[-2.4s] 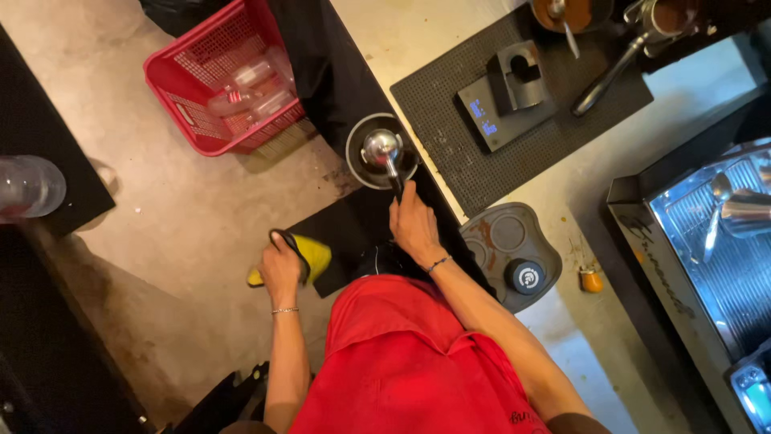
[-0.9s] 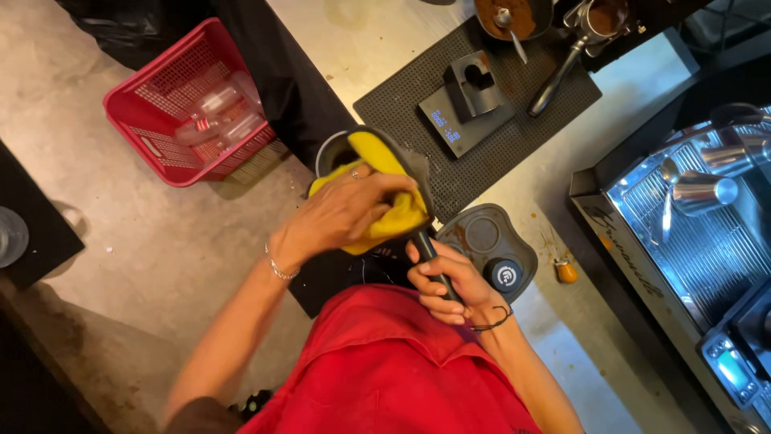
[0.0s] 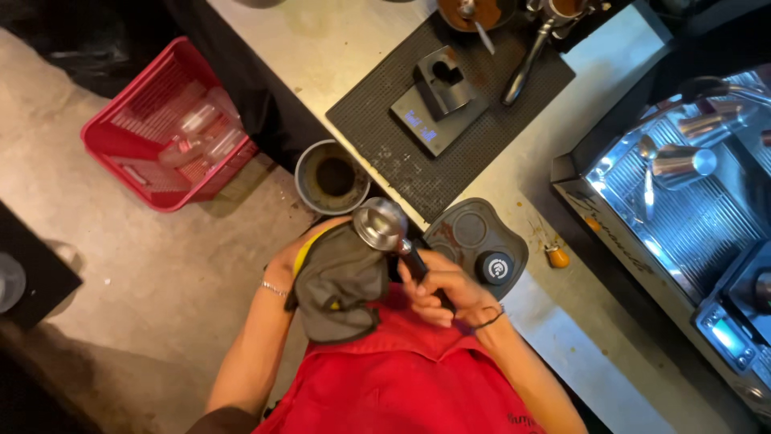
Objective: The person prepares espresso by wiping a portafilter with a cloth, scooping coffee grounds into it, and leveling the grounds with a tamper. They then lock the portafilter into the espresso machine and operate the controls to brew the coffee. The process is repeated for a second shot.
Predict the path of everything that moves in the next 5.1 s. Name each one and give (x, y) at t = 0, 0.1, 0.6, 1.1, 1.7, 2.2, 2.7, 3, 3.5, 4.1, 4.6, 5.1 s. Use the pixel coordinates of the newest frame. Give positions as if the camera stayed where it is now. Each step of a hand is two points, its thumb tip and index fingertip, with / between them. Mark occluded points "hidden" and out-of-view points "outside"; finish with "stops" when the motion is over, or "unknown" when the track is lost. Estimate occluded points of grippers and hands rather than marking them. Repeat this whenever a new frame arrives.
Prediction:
steel portafilter with black handle: (395, 240) (410, 237) (458, 238) (502, 253) (558, 274) (539, 236) (537, 202) stops
steel portafilter with black handle: (547, 30) (547, 30) (547, 30) (547, 30) (547, 30) (547, 30) (547, 30) (553, 28) (522, 82) (454, 104) (455, 110) (455, 110)
yellow and grey cloth: (337, 280) (341, 275) (349, 201) (333, 203) stops
metal spoon: (476, 24) (476, 24) (476, 24) (476, 24) (476, 24) (476, 24) (476, 24) (476, 24) (476, 24) (476, 24) (476, 24) (493, 16)
metal dosing ring: (565, 6) (565, 6) (565, 6) (565, 6) (565, 6) (565, 6) (565, 6) (565, 6) (531, 55) (448, 77) stops
left hand: (343, 215)/(331, 180) (335, 209)/(323, 171) (335, 198)/(337, 159) (478, 251)/(462, 236) (454, 231)/(452, 242) (432, 181)/(431, 202) (395, 126)/(392, 126) (389, 129)/(386, 127) stops
right hand: (419, 293)/(405, 279) (433, 293)/(414, 279) (455, 299)/(447, 280) (486, 308)/(482, 292) (549, 312)/(549, 303) (532, 270)/(544, 259) (518, 108)/(548, 95) (528, 59)/(516, 76) (514, 118)/(501, 135) (461, 127)/(462, 147) (494, 51)/(514, 50) (502, 24)/(499, 24)

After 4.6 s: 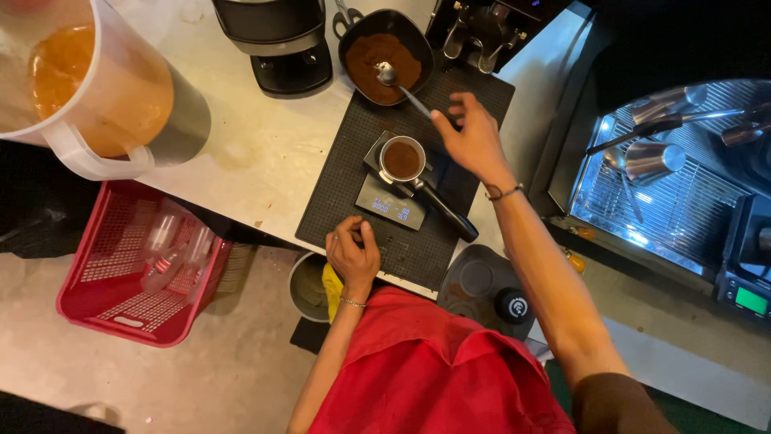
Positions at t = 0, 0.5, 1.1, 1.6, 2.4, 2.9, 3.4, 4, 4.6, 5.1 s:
steel portafilter with black handle: (419, 182) (419, 182) (419, 182) (419, 182) (419, 182) (419, 182) (436, 193) (478, 332) (458, 330) (448, 329)
metal spoon: (402, 88) (416, 73) (420, 66) (410, 75) (428, 83) (419, 82) (419, 82) hidden hidden hidden
metal dosing ring: (402, 158) (402, 158) (402, 158) (402, 158) (402, 158) (402, 158) (424, 167) (475, 311) (462, 311) (459, 312)
left hand: (363, 224)/(359, 218) (361, 223)/(358, 220) (360, 222)/(357, 220) (361, 222)/(357, 220) (362, 220)/(357, 218) (365, 221)/(361, 218) (367, 220)/(362, 217) (375, 220)/(367, 217) (388, 256)/(386, 258) (449, 354)/(443, 366)
right hand: (434, 115)/(451, 102) (429, 82)/(425, 79) (437, 59)/(434, 61) (435, 62)/(433, 67) (462, 79)/(454, 76) (434, 186)/(448, 182) (440, 216)/(449, 222) (485, 351)/(474, 362) (461, 345)/(449, 356) (452, 344)/(477, 331)

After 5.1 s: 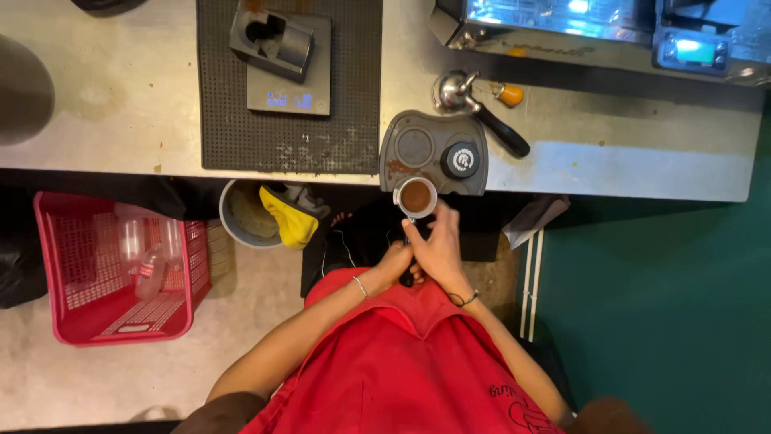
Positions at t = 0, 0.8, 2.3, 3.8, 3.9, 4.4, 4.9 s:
steel portafilter with black handle: (412, 218) (410, 221) (411, 218) (412, 218) (411, 216) (414, 215) (372, 206)
metal dosing ring: (417, 197) (418, 147) (406, 133) stops
round black leveling tamper with white logo: (460, 160) hidden (418, 200) (467, 156) (460, 155) stops
left hand: (426, 244)/(424, 258) (429, 246)/(419, 259) (427, 243)/(419, 257) (433, 240)/(425, 253) (433, 236)/(426, 253) (399, 229)/(417, 241) (320, 187)/(302, 159)
right hand: (407, 223)/(430, 203) (398, 172)/(426, 124) (429, 181)/(439, 183) (461, 175)/(476, 132) (455, 188)/(474, 184) (408, 248)/(406, 244) (397, 250)/(385, 241)

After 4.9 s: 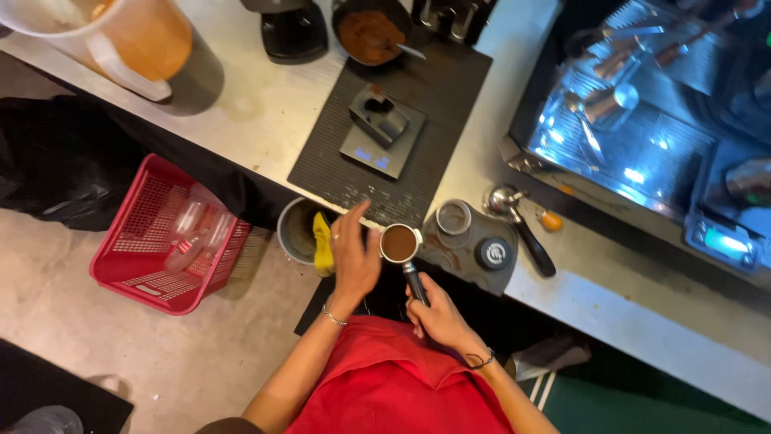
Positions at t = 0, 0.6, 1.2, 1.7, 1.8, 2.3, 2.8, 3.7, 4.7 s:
steel portafilter with black handle: (406, 263) (332, 116) (273, 19) (276, 19) (275, 19) (275, 32) (380, 124) outside outside
left hand: (375, 228)/(370, 202) (330, 167)/(333, 171) (345, 170)/(343, 180) (345, 169)/(344, 179) (345, 169)/(345, 180) (345, 171)/(345, 180) (333, 157)/(339, 149) (629, 285)/(630, 282) (645, 290)/(640, 289)
right hand: (412, 309)/(405, 297) (341, 172)/(340, 164) (286, 61)/(286, 53) (287, 60)/(288, 52) (286, 61)/(287, 52) (290, 89)/(289, 80) (385, 194)/(382, 183) (702, 320)/(704, 308) outside

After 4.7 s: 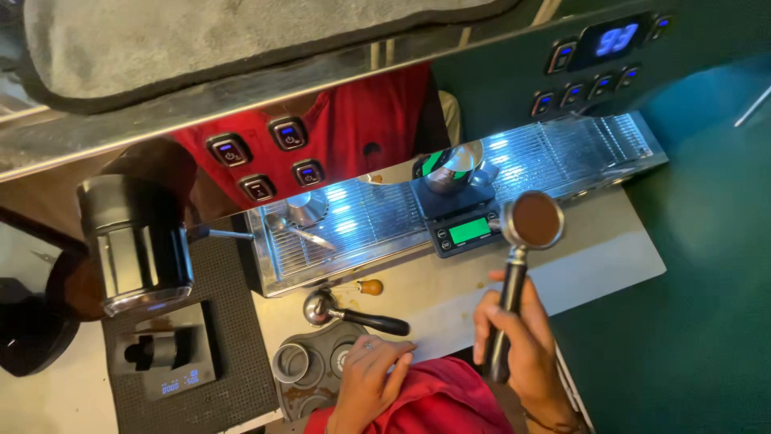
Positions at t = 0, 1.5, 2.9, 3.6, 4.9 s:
steel portafilter with black handle: (520, 251) (443, 198) stops
black scale with green display: (459, 206) (459, 206) (389, 228) stops
left hand: (409, 355)/(413, 349) (456, 274)/(465, 263) (396, 286)/(350, 246) (382, 304)/(349, 272) (361, 333)/(350, 314)
right hand: (491, 307)/(487, 280) (494, 217)/(487, 193) (424, 238)/(426, 203) (607, 139)/(649, 61) (425, 308)/(412, 301)

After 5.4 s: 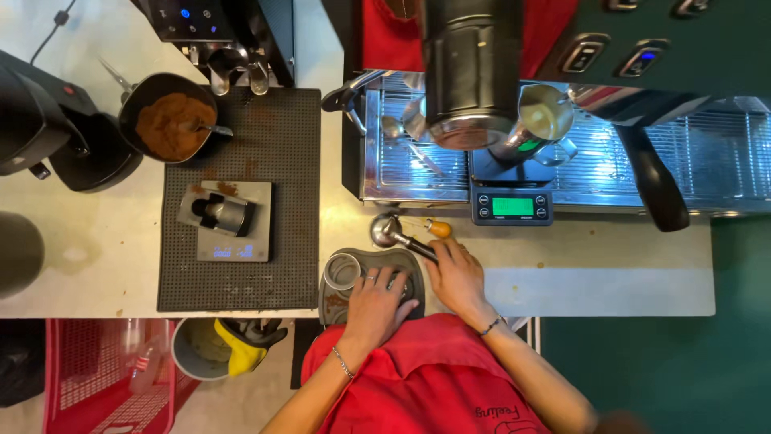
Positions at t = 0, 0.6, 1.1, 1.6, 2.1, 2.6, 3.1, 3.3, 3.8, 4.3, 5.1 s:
steel portafilter with black handle: (400, 237) (474, 279) (456, 284) (440, 284) (425, 277) (368, 275) (239, 211) (226, 215) (228, 216) (236, 217) (236, 217)
metal dosing ring: (342, 270) (342, 270) (342, 270) (343, 269) (344, 267) (333, 264) (216, 194) (200, 200) (206, 202) (212, 199) (212, 199)
left hand: (414, 304)/(407, 274) (444, 249)/(458, 226) (418, 252)/(423, 234) (378, 278)/(357, 238) (363, 282)/(342, 242) (360, 284)/(340, 236) (264, 270)/(256, 259) (256, 270)/(245, 254) (254, 271)/(245, 254) (274, 270)/(266, 278) (266, 268)/(259, 290)
right hand: (426, 261)/(430, 244) (467, 304)/(475, 312) (453, 309)/(468, 318) (438, 309)/(451, 318) (433, 307)/(444, 315) (382, 309)/(386, 318) (260, 246)/(268, 254) (249, 247)/(256, 253) (246, 238)/(254, 242) (299, 233)/(305, 240) (308, 224)/(309, 231)

